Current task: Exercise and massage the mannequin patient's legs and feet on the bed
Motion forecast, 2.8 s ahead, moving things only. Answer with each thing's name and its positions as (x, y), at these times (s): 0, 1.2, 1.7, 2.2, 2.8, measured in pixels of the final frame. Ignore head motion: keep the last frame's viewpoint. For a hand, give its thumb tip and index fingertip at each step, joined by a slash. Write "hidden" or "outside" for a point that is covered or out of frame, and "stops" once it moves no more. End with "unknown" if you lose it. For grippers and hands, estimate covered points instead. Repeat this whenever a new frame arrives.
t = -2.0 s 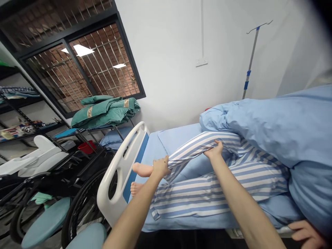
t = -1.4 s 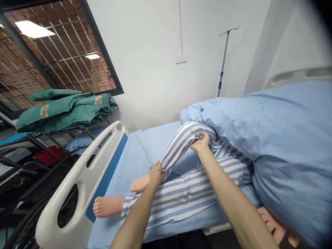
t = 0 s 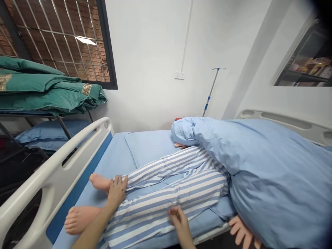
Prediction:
mannequin leg in striped pajamas: (161, 168) (153, 170) stops
left hand: (121, 190)/(125, 178) (120, 222)/(124, 211) unknown

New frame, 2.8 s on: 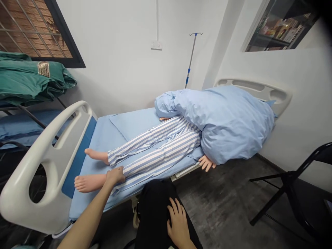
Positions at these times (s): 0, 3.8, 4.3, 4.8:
mannequin leg in striped pajamas: (156, 160) (154, 159) (154, 157) (169, 137)
right hand: (171, 220)/(166, 207) (164, 159)/(159, 158) (166, 157)/(162, 156) (178, 141)/(176, 138)

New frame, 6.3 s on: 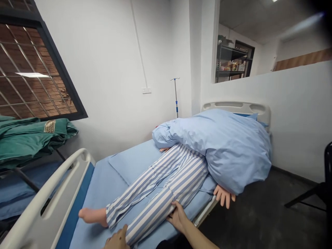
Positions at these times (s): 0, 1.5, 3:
mannequin leg in striped pajamas: (163, 202) (170, 174) (165, 203)
left hand: (120, 245)/(128, 225) (151, 216)/(150, 199) outside/(124, 234)
right hand: (172, 202)/(168, 200) (181, 174)/(178, 174) (169, 209)/(170, 208)

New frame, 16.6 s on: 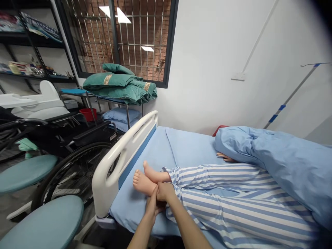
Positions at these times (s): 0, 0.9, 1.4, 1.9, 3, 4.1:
left hand: (158, 186)/(163, 193) (150, 182)/(152, 174) unknown
right hand: (158, 193)/(159, 189) (149, 197)/(150, 180) (153, 185)/(154, 170) (153, 184)/(154, 172) stops

